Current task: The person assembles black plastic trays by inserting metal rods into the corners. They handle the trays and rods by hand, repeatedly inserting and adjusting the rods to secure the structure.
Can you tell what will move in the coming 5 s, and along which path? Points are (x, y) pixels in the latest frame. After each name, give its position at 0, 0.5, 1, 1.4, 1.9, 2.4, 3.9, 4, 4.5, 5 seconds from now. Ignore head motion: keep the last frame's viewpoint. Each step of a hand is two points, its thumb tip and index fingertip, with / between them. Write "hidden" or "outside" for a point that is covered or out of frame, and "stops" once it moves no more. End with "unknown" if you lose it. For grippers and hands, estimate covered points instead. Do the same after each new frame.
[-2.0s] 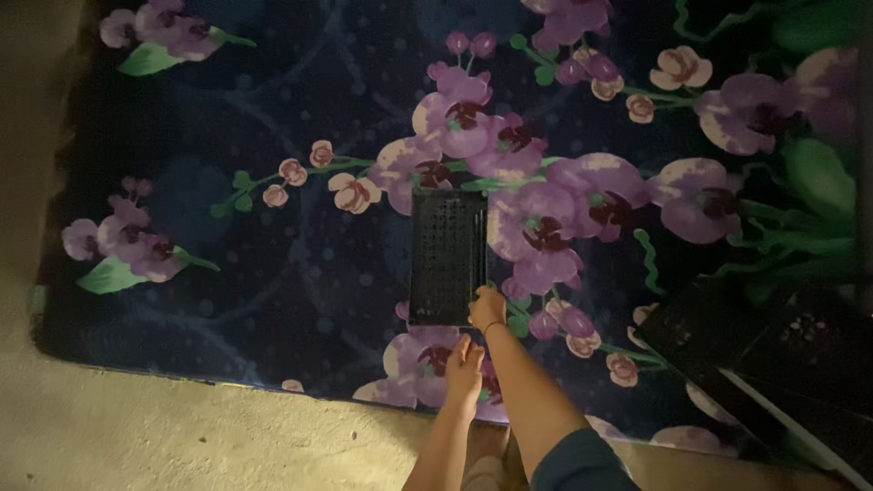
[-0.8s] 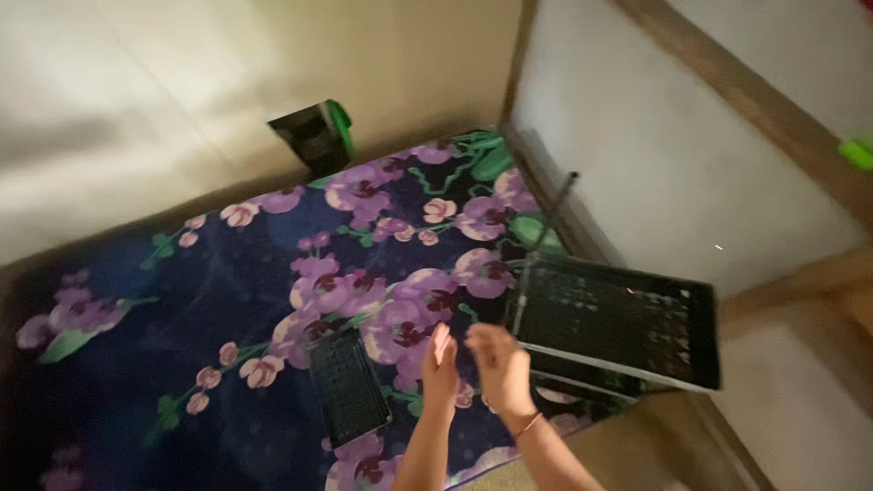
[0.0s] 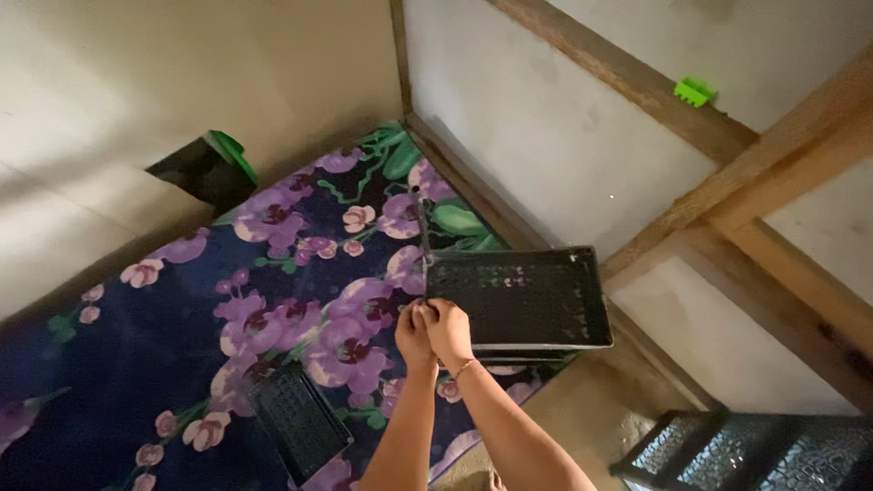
small black plastic connector: hidden (423, 308) (435, 300) (471, 304) (531, 298) (548, 301) hidden hidden hidden hidden
small black plastic connector: hidden hidden hidden hidden hidden hidden (619, 296) (610, 298) (558, 314) (473, 331)
left hand: (418, 306)/(424, 302) (419, 307)/(420, 300) (434, 309)/(430, 297) (464, 306)/(467, 303) (529, 301)/(536, 302) (552, 303)/(551, 303) (571, 299)/(572, 302) (561, 300)/(567, 302) (519, 307)/(520, 298) (404, 339)/(411, 315)
right hand: (423, 307)/(428, 302) (427, 304)/(427, 297) (450, 304)/(440, 295) (486, 307)/(477, 303) (558, 308)/(551, 305) (598, 313)/(598, 306) (621, 300)/(617, 297) (623, 301)/(612, 294) (580, 308)/(559, 301) (484, 318)/(458, 303)

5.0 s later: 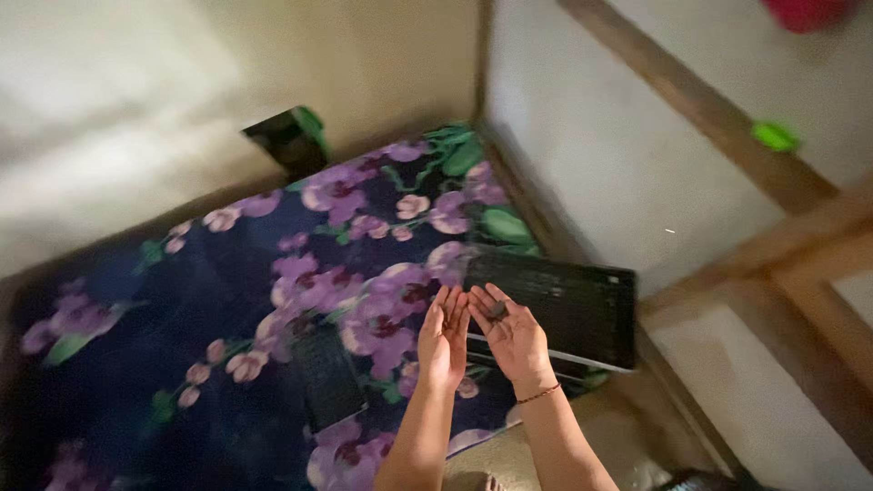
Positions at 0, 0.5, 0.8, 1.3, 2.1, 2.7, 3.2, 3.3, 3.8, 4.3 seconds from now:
dark metal rod: (472, 221) (472, 221) (472, 221) (472, 221) (472, 221) (472, 221) (472, 221) (472, 221) (472, 221) (453, 203)
small black plastic connector: hidden (329, 346) (306, 367) (318, 386) (328, 376) hidden hidden hidden hidden hidden
small black plastic connector: (496, 311) (358, 327) (326, 347) (336, 372) (330, 366) hidden hidden hidden hidden hidden
left hand: (434, 305)/(445, 288) (313, 345)/(317, 324) (296, 367)/(297, 355) (306, 388)/(312, 381) (299, 395)/(322, 388) (297, 379)/(317, 359) (324, 347)/(344, 325) (339, 332)/(358, 310) (453, 266)/(446, 247) (461, 265)/(448, 236)
right hand: (509, 300)/(488, 284) (365, 318)/(349, 309) (331, 336)/(320, 334) (342, 360)/(333, 363) (345, 365)/(337, 373) (351, 347)/(334, 346) (391, 322)/(367, 312) (404, 314)/(380, 301) (465, 262)/(472, 251) (452, 245)/(461, 225)

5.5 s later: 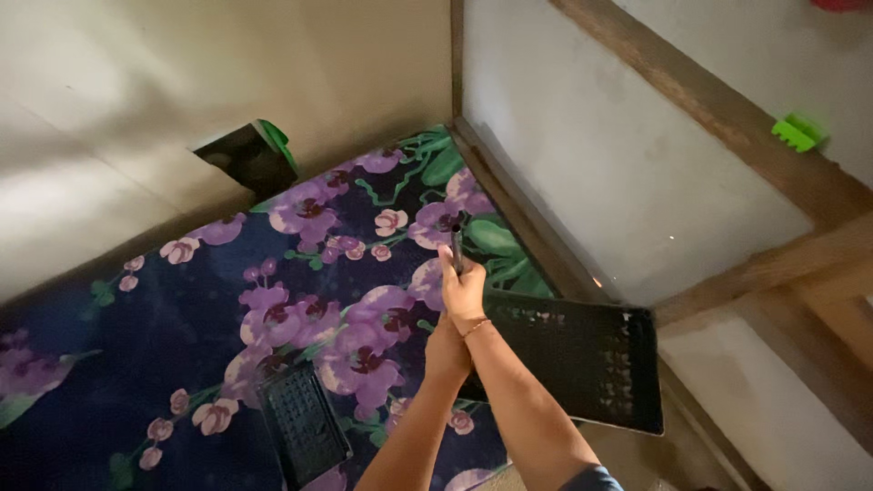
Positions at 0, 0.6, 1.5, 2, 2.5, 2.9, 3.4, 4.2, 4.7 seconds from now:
dark metal rod: (457, 252) (454, 258) (481, 253) (495, 312) (430, 375) (327, 392) (259, 368) (290, 387) (296, 387)
left hand: (476, 327)/(462, 309) (471, 331)/(456, 310) (467, 316)/(447, 283) (466, 342)/(441, 298) (443, 384)/(438, 358) (397, 422)/(387, 405) (328, 430)/(331, 420) (334, 448)/(335, 438) (335, 443)/(340, 434)
right hand: (440, 253)/(440, 266) (453, 277)/(452, 272) (478, 286)/(461, 307) (484, 337)/(473, 320) (457, 365)/(449, 348) (386, 390)/(384, 369) (328, 411)/(328, 404) (327, 430)/(331, 420) (334, 432)/(333, 430)

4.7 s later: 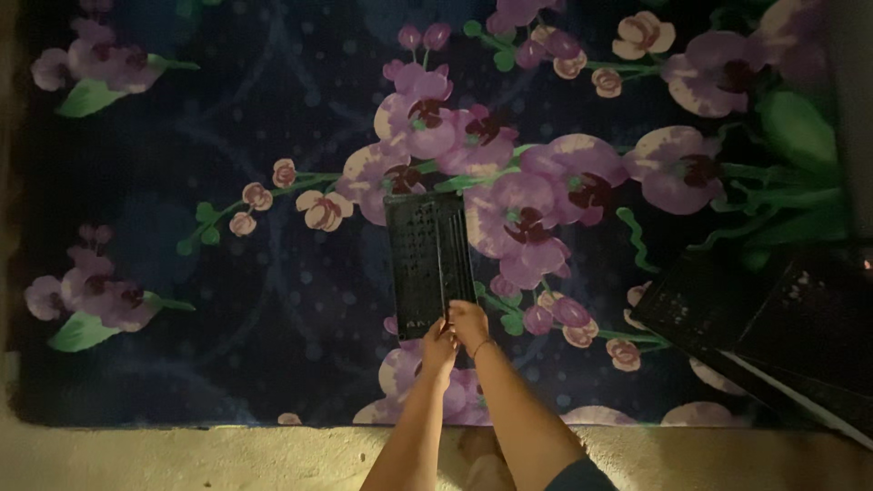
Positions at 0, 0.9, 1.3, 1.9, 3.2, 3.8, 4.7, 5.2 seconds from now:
black plastic tiered rack: (771, 348) (771, 348) (771, 348) (771, 348) (745, 297) (767, 309) (820, 309) (821, 338)
left hand: (453, 327)/(460, 318) (469, 354)/(468, 328) (622, 447)/(625, 386) outside outside outside outside outside
right hand: (450, 307)/(446, 300) (481, 359)/(474, 334) outside/(669, 459) outside outside outside outside outside

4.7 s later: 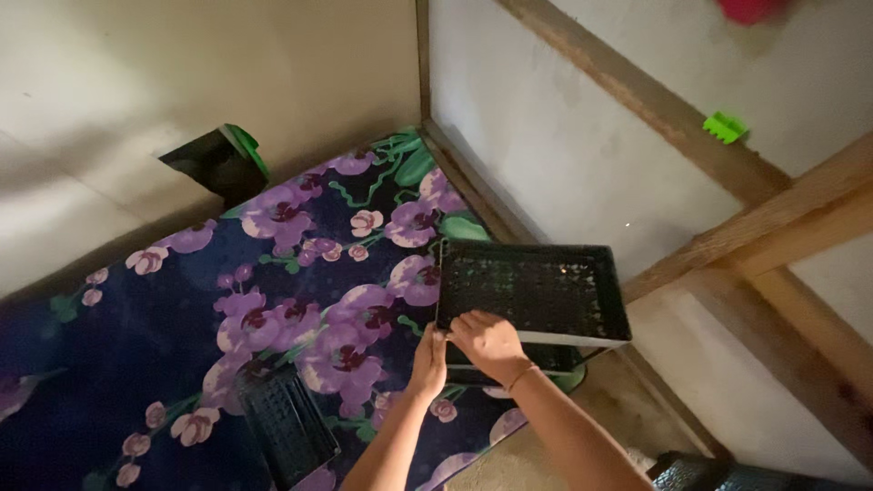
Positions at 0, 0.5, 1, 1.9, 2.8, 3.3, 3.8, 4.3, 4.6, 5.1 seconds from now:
black plastic tiered rack: (528, 303) (533, 312) (547, 296) (513, 312) (548, 299) (557, 305) (562, 308) (555, 307) (553, 307) (534, 306)
left hand: (437, 333)/(446, 328) (437, 321)/(453, 317) (444, 314)/(453, 328) (422, 360)/(441, 377) (476, 304)/(480, 299) (513, 320)/(516, 324) (510, 328)/(509, 342) (512, 338)/(515, 344) (515, 343)/(520, 341) (540, 365)/(532, 359)
right hand: (450, 339)/(459, 331) (451, 327)/(461, 323) (459, 322)/(474, 310) (461, 384)/(452, 377) (528, 341)/(537, 340) (506, 316)/(528, 313) (505, 319)/(523, 328) (506, 316)/(520, 325) (507, 319)/(522, 329) (516, 349)/(532, 353)

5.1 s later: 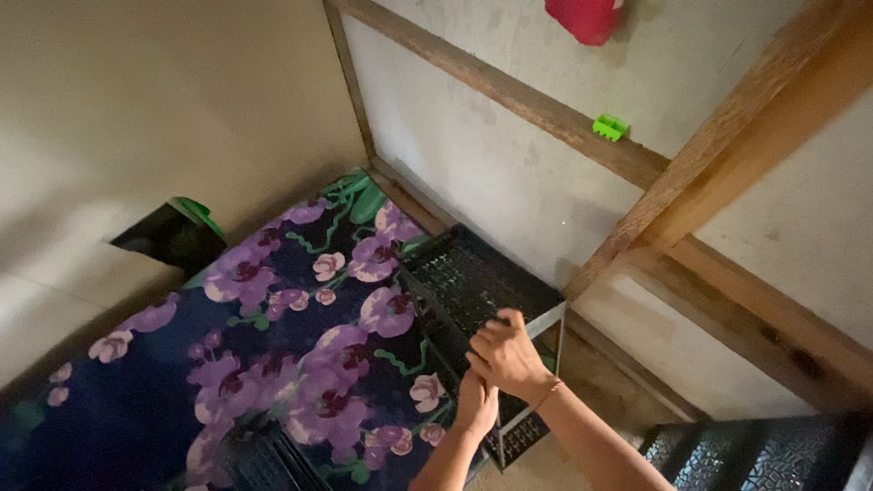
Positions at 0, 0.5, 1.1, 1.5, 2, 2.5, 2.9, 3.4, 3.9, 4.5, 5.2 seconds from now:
black plastic tiered rack: (484, 314) (459, 311) (439, 311) (466, 303) (498, 302) (506, 300) (469, 306) (490, 314) (495, 300) (461, 285) (469, 282)
left hand: (499, 367)/(493, 363) (442, 341)/(460, 337) (385, 356)/(372, 360) (393, 337)/(394, 339) (450, 341)/(448, 337) (453, 344)/(461, 348) (468, 384)/(467, 378) (422, 337)/(429, 331) (433, 334)/(442, 329) (456, 347)/(456, 349) (470, 341)/(466, 325)
right hand: (468, 354)/(483, 355) (463, 368)/(463, 364) (520, 342)/(508, 331) (458, 336)/(462, 324) (429, 329)/(443, 331) (438, 328)/(455, 337) (443, 379)/(451, 377) (491, 374)/(489, 365) (462, 335)/(458, 331) (440, 344)/(450, 339) (446, 322)/(459, 331)

